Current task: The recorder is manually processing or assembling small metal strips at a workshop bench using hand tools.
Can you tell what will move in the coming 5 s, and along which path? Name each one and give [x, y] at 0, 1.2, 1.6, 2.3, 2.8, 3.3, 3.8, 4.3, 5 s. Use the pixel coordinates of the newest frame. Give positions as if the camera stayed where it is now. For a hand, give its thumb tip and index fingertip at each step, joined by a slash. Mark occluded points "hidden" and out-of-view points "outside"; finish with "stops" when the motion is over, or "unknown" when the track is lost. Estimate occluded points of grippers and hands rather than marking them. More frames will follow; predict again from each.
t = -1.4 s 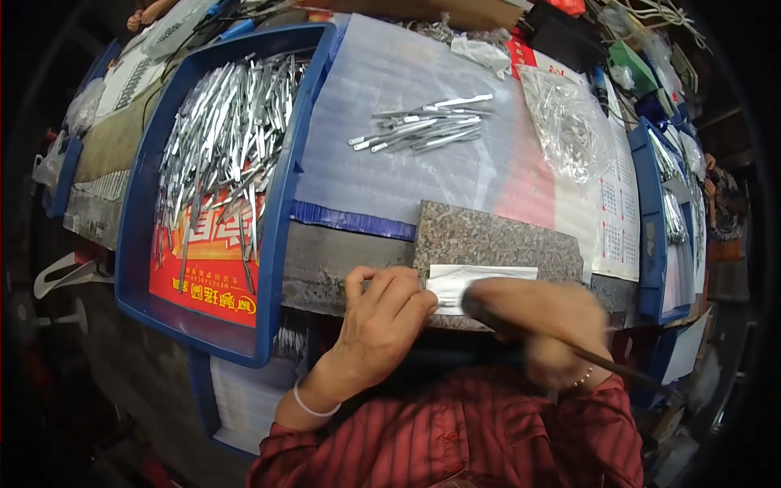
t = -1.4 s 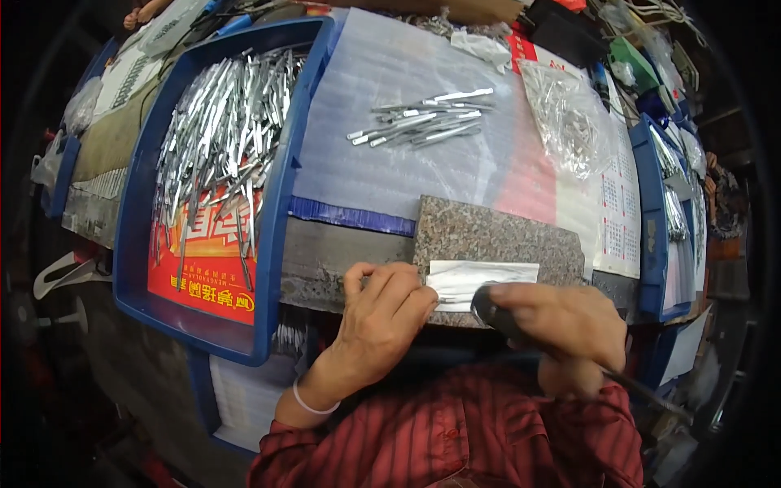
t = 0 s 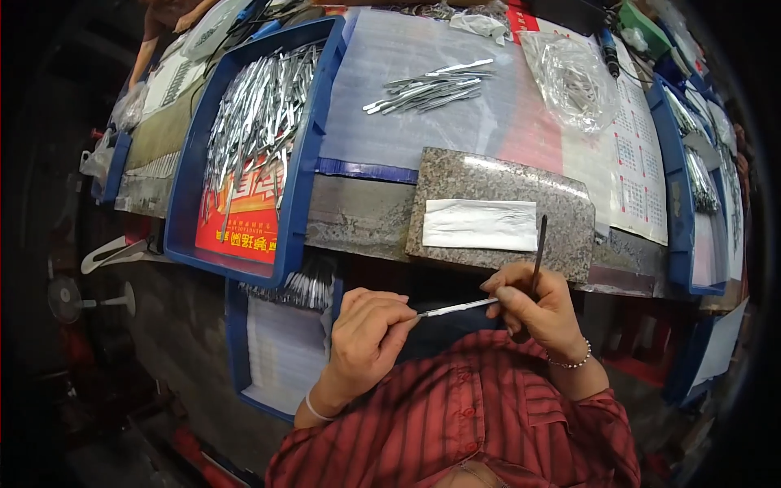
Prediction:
dark-handled metal hand tool: [536, 278] [479, 309] [524, 309] [549, 266] [557, 305] [562, 305] [555, 269] [589, 95] [594, 94]
shiny metal strip: [456, 307] [296, 304] hidden hidden hidden hidden hidden hidden hidden
shiny metal strip: hidden hidden hidden hidden [400, 107] [398, 104] [496, 289] [462, 290] [460, 297]
left hand: [409, 317]/[408, 314] [303, 308]/[302, 305] [316, 298]/[311, 291] [453, 272]/[454, 234] [376, 115]/[370, 107] [397, 133]/[389, 128] [478, 298]/[479, 286] [439, 291]/[444, 286] [439, 295]/[446, 290]
right hand: [501, 289]/[488, 288] [449, 318]/[443, 308] [496, 307]/[489, 300] [538, 270]/[541, 248] [540, 305]/[537, 295] [540, 296]/[538, 278] [519, 287]/[511, 275] [578, 114]/[580, 111] [591, 97]/[588, 89]

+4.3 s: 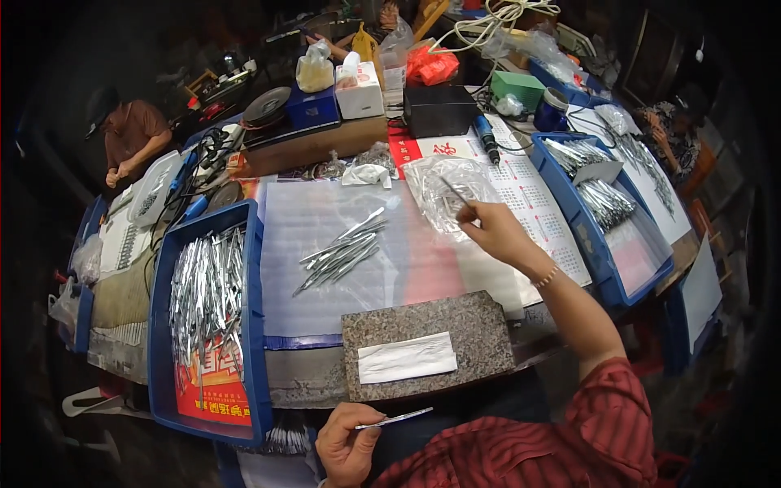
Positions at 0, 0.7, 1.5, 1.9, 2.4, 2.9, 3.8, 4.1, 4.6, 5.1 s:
dark-handled metal hand tool: [467, 205] [473, 199] [488, 404] [488, 417] [478, 427] [460, 440] [502, 375] [475, 352] [447, 369] [412, 374]
shiny metal strip: [395, 418] [398, 422] [416, 414] [417, 407] [412, 410] [412, 414] [415, 371] [414, 370] [396, 375] [381, 376]
left hand: [378, 424]/[380, 420] [382, 425]/[385, 421] [389, 409]/[403, 397] [392, 408]/[405, 397] [388, 406]/[402, 395] [393, 407]/[406, 400] [390, 381]/[389, 374] [391, 383]/[390, 373] [381, 382]/[378, 374] [368, 382]/[370, 374]
right hand: [462, 228]/[464, 222] [471, 203]/[467, 196] [455, 414]/[445, 407] [453, 413]/[441, 405] [448, 419]/[435, 410] [444, 427]/[428, 419] [492, 389]/[467, 364] [442, 362]/[438, 348] [405, 382]/[410, 369] [379, 391]/[384, 370]

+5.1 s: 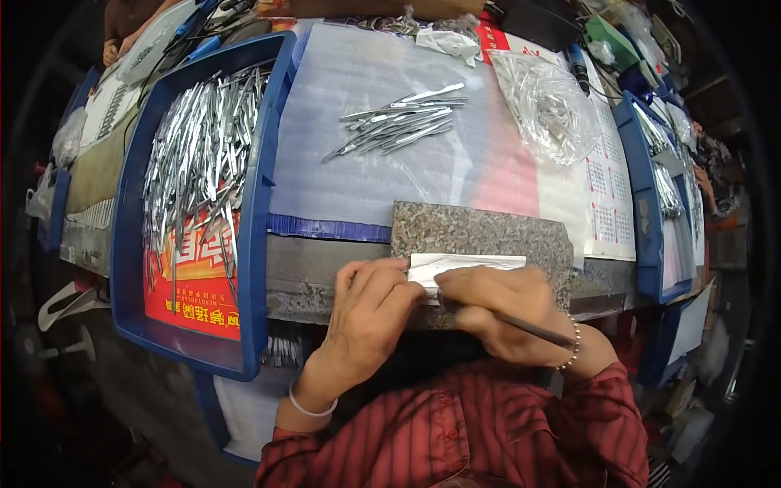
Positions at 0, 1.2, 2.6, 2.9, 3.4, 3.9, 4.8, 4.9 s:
dark-handled metal hand tool: [500, 317] [543, 316] [492, 355] [589, 335] [512, 317] [557, 314] [543, 326] [543, 321]
shiny metal strip: [431, 299] [464, 356] [422, 381] [480, 326] [441, 293] [452, 298] hidden hidden
left hand: [409, 304]/[417, 295] [403, 368]/[404, 368] [396, 394]/[395, 386] [429, 334]/[432, 329] [421, 308]/[429, 290] [413, 308]/[416, 298] [280, 376]/[278, 372] [300, 381]/[298, 375]
right hand: [448, 332]/[460, 302] [528, 321]/[502, 325] [454, 367]/[448, 361] [600, 329]/[558, 308] [466, 320]/[461, 287] [566, 314]/[514, 297] [586, 281]/[531, 316] [583, 280]/[530, 315]

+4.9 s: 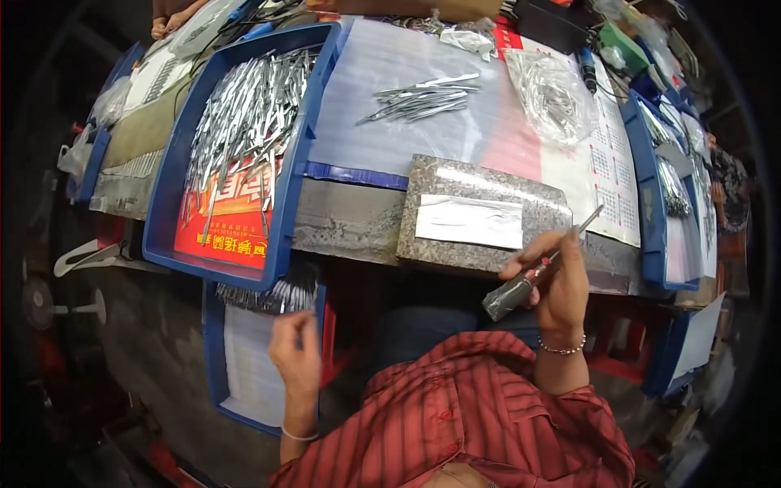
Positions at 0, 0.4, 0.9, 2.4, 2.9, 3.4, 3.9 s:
dark-handled metal hand tool: [543, 265] [539, 274] [590, 274] [570, 282] [597, 206] [558, 122] [556, 103]
shiny metal strip: hidden hidden hidden [383, 167] [494, 318] [467, 320] [457, 328]
left hand: [311, 322]/[311, 315] [486, 320]/[489, 287] [476, 293]/[475, 257] [407, 155]/[398, 153] [464, 326]/[464, 313] [447, 323]/[452, 316] [444, 315]/[448, 306]
right hand: [580, 228]/[531, 257] [574, 244]/[526, 267] [606, 259]/[566, 272] [543, 287]/[539, 270] [568, 203]/[559, 203] [565, 136]/[563, 138] [559, 118]/[555, 115]

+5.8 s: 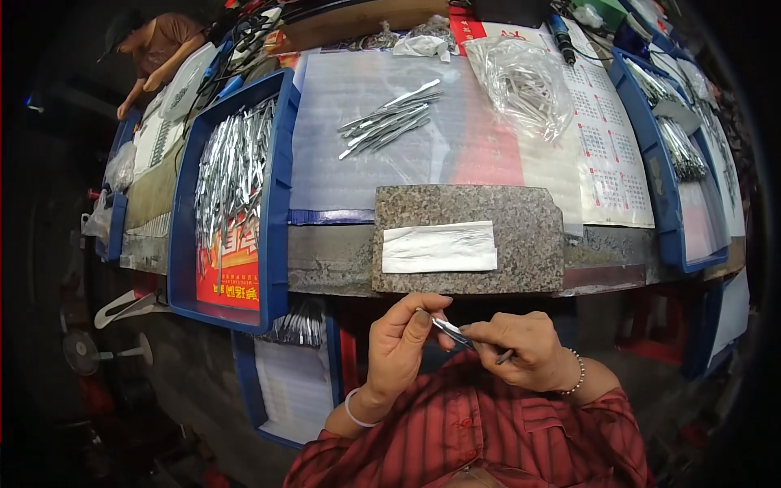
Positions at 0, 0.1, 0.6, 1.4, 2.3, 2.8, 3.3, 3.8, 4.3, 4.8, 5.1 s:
dark-handled metal hand tool: [505, 354] [489, 360] [509, 368] [508, 266] [437, 270] [510, 263] [543, 274] [511, 305] [499, 309] [478, 315] [465, 325]
shiny metal strip: [448, 328] [443, 328] [453, 336] [446, 266] [408, 265] [433, 267] [433, 286] [437, 338] [430, 339] [417, 341] [415, 349]
left hand: [423, 315]/[446, 301] [421, 314]/[442, 304] [435, 330]/[443, 323] [421, 278]/[420, 266] [395, 275]/[397, 263] [400, 274]/[398, 263] [386, 300]/[381, 297] [403, 346]/[397, 344] [401, 348]/[399, 340] [389, 344]/[403, 335] [397, 357]/[403, 349]
right hand: [480, 353]/[464, 331] [469, 355]/[453, 332] [477, 355]/[469, 342] [468, 273]/[470, 262] [391, 278]/[415, 266] [475, 256]/[465, 245] [540, 269]/[514, 263] [472, 326]/[466, 319] [456, 333]/[454, 322] [437, 335]/[437, 325] [430, 342]/[428, 334]

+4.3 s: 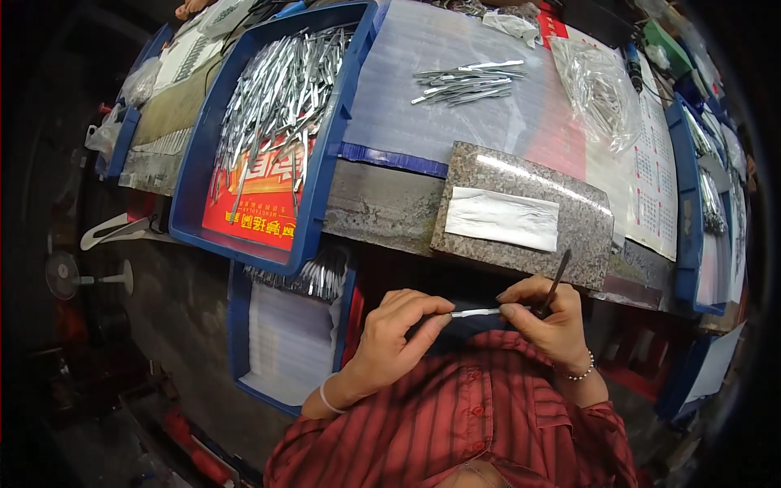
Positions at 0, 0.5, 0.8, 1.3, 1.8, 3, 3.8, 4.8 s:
dark-handled metal hand tool: [550, 294] [528, 296] [512, 304] [484, 312] [463, 319] [497, 322] [547, 309] [589, 88]
shiny metal strip: [476, 312] [457, 312] [452, 321] [314, 279] hidden hidden hidden hidden
shiny metal strip: hidden hidden hidden hidden hidden [486, 110] [507, 313] [479, 321]
left hand: [442, 317]/[444, 307] [426, 311]/[440, 304] [431, 327]/[435, 319] [305, 294]/[304, 289] [344, 299]/[346, 284] [472, 109]/[472, 101] [508, 310]/[519, 296] [467, 308]/[474, 305]
right hand: [503, 311]/[502, 299] [483, 309]/[483, 299] [471, 315]/[471, 306] [456, 324]/[455, 312] [454, 333]/[453, 323] [491, 338]/[487, 326] [521, 329]/[510, 316] [597, 106]/[595, 101]

